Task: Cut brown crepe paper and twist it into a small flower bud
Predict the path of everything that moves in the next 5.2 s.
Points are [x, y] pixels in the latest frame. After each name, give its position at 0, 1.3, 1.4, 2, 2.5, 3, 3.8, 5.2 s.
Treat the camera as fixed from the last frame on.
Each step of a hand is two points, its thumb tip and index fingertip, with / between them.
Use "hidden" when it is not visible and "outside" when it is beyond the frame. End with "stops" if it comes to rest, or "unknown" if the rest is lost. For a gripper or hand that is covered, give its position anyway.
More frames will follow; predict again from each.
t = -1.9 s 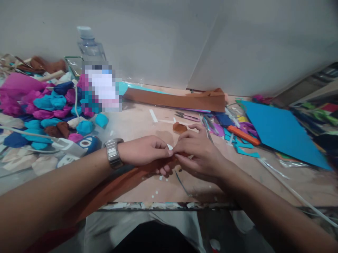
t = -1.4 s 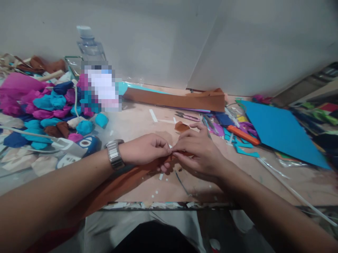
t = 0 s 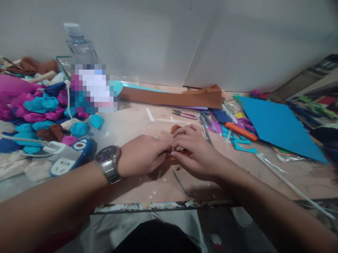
left hand: [168, 154]/[165, 157] [164, 158]/[165, 163] [168, 161]/[167, 167] [172, 163]/[166, 167] [169, 160]/[164, 166] [157, 164]/[167, 167] [158, 174]/[166, 169] [164, 159]/[166, 164]
right hand: [174, 153]/[173, 156] [175, 150]/[174, 153] [175, 151]/[174, 153] [174, 156]/[172, 160] [174, 156]/[172, 159] [179, 150]/[177, 153] [178, 153]/[176, 156] [182, 146]/[181, 149]

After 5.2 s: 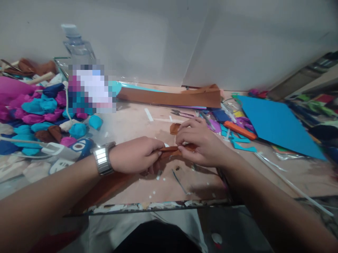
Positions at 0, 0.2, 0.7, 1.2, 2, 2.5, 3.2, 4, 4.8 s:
brown crepe paper strip: [168, 151] [167, 151] [167, 151] [164, 154] [170, 163] [169, 163] [163, 160] [161, 162] [153, 164]
left hand: [163, 159]/[165, 164] [162, 156]/[162, 164] [154, 151]/[157, 158] [146, 164]/[160, 161] [173, 159]/[166, 168] [171, 160]/[167, 172] [170, 158]/[164, 170] [169, 155]/[162, 168] [173, 154]/[169, 165]
right hand: [181, 146]/[180, 149] [181, 147]/[180, 149] [181, 146]/[179, 149] [182, 146]/[181, 148] [173, 155]/[172, 157] [173, 156]/[172, 157] [169, 155]/[167, 157] [171, 151]/[169, 153] [172, 151]/[167, 151]

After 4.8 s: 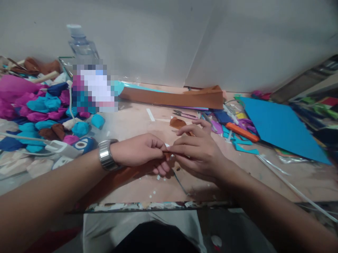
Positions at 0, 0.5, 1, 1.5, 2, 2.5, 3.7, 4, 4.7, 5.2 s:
brown crepe paper strip: [154, 164] [153, 165] [153, 165] [154, 165] [155, 168] [160, 163] [156, 164] [156, 165] [165, 157] [169, 158]
left hand: [174, 155]/[170, 165] [174, 150]/[168, 163] [170, 158]/[171, 165] [170, 159]/[172, 163] [177, 155]/[173, 169] [171, 154]/[168, 167] [177, 150]/[171, 162] [175, 150]/[170, 162] [169, 150]/[167, 159] [164, 155]/[161, 161]
right hand: [173, 152]/[168, 151] [173, 150]/[170, 151] [173, 151]/[169, 151] [172, 153]/[166, 152] [172, 152]/[170, 152] [171, 151]/[171, 151] [173, 150]/[172, 151] [174, 150]/[172, 151] [174, 148]/[172, 149] [176, 152]/[173, 157]

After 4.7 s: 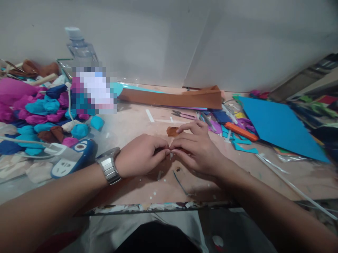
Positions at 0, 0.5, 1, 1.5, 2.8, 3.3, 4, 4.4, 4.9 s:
brown crepe paper strip: [165, 157] [169, 159] [167, 160] [167, 158] [159, 165] [151, 165] [154, 160] stops
left hand: [169, 151]/[167, 159] [164, 156]/[161, 162] [167, 154]/[163, 158] [169, 155]/[167, 160] [175, 155]/[171, 167] [171, 159]/[171, 162] [174, 149]/[169, 160] [168, 159]/[172, 161] [165, 160]/[173, 162]
right hand: [173, 149]/[172, 150] [176, 153]/[173, 157] [175, 152]/[173, 156] [173, 153]/[173, 157] [173, 153]/[171, 157] [173, 151]/[166, 150] stops

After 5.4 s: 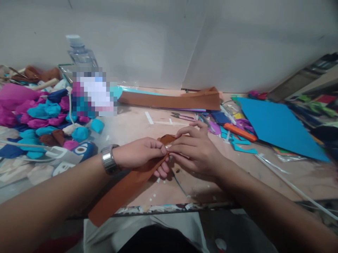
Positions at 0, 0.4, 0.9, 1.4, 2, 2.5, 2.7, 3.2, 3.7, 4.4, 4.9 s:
brown crepe paper strip: [156, 162] [151, 166] [158, 168] [164, 145] [166, 155] [167, 153] [168, 153] [157, 168] [155, 168] [160, 166] [167, 159]
left hand: [176, 151]/[168, 160] [178, 150]/[167, 158] [171, 155]/[163, 163] [165, 162]/[159, 165] [168, 153]/[167, 157] [165, 153]/[165, 161] [165, 154]/[164, 161] [171, 155]/[169, 165] [171, 154]/[171, 163] [170, 153]/[165, 162] [164, 156]/[162, 157]
right hand: [173, 153]/[168, 152] [174, 151]/[169, 150] [175, 151]/[171, 152] [177, 156]/[174, 161] [174, 151]/[173, 155] [174, 150]/[173, 154] [174, 151]/[172, 153] [172, 152]/[169, 153] [171, 152]/[167, 151] [172, 152]/[170, 152] [174, 154]/[170, 156]

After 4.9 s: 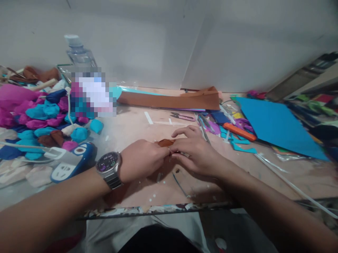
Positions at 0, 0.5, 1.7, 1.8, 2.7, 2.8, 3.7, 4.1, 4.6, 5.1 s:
brown crepe paper strip: [167, 159] [167, 156] [160, 166] [159, 166] [154, 165] [155, 165] [165, 149] [167, 151] stops
left hand: [164, 156]/[162, 157] [168, 155]/[164, 160] [170, 153]/[166, 165] [171, 153]/[166, 165] [176, 151]/[166, 156] [177, 152]/[166, 156] [172, 151]/[172, 163] [170, 155]/[166, 165] [167, 152]/[167, 160] [166, 151]/[163, 160]
right hand: [174, 154]/[170, 156] [174, 153]/[172, 156] [173, 152]/[168, 153] [173, 152]/[168, 153] [173, 152]/[167, 150] [173, 151]/[167, 150] [175, 146]/[170, 147] [177, 147]/[174, 149] [179, 148]/[179, 151] [181, 146]/[181, 149]

